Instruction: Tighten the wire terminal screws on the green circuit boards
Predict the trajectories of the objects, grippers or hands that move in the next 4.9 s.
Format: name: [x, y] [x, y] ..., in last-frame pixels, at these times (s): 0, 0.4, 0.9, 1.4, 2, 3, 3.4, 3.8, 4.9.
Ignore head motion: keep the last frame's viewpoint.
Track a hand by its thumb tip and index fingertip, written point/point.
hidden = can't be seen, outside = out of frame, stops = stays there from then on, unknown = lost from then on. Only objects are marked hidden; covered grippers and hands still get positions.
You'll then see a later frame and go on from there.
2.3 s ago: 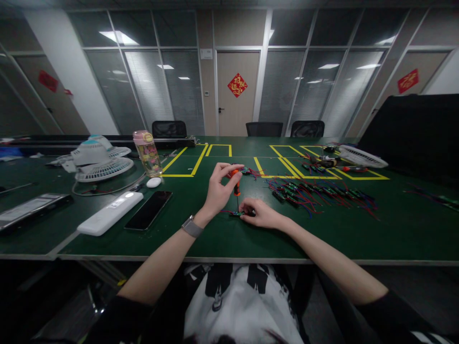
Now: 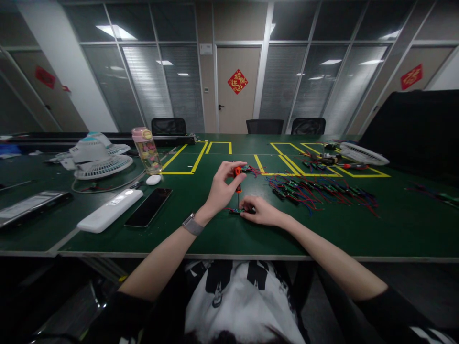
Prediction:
left hand: [245, 174]/[247, 163] [243, 173]/[244, 165] [241, 172]/[243, 162] [239, 170]/[245, 159] [238, 171]/[244, 158] [239, 170]/[243, 159] [235, 169]/[244, 158] [236, 169]/[244, 160] [244, 173]/[242, 166]

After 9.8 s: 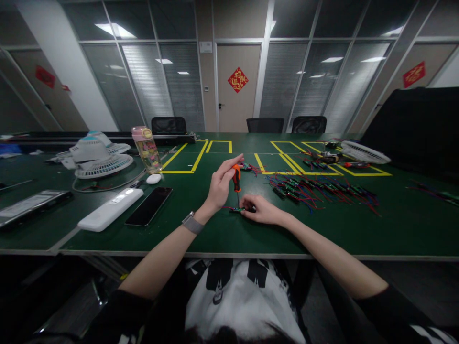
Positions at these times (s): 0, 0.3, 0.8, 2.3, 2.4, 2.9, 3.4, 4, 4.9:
left hand: [234, 169]/[244, 156] [244, 173]/[243, 162] [240, 170]/[242, 160] [240, 169]/[242, 161] [237, 167]/[243, 157] [242, 171]/[243, 159] [241, 170]/[243, 161] [239, 170]/[244, 158] [236, 168]/[244, 159]

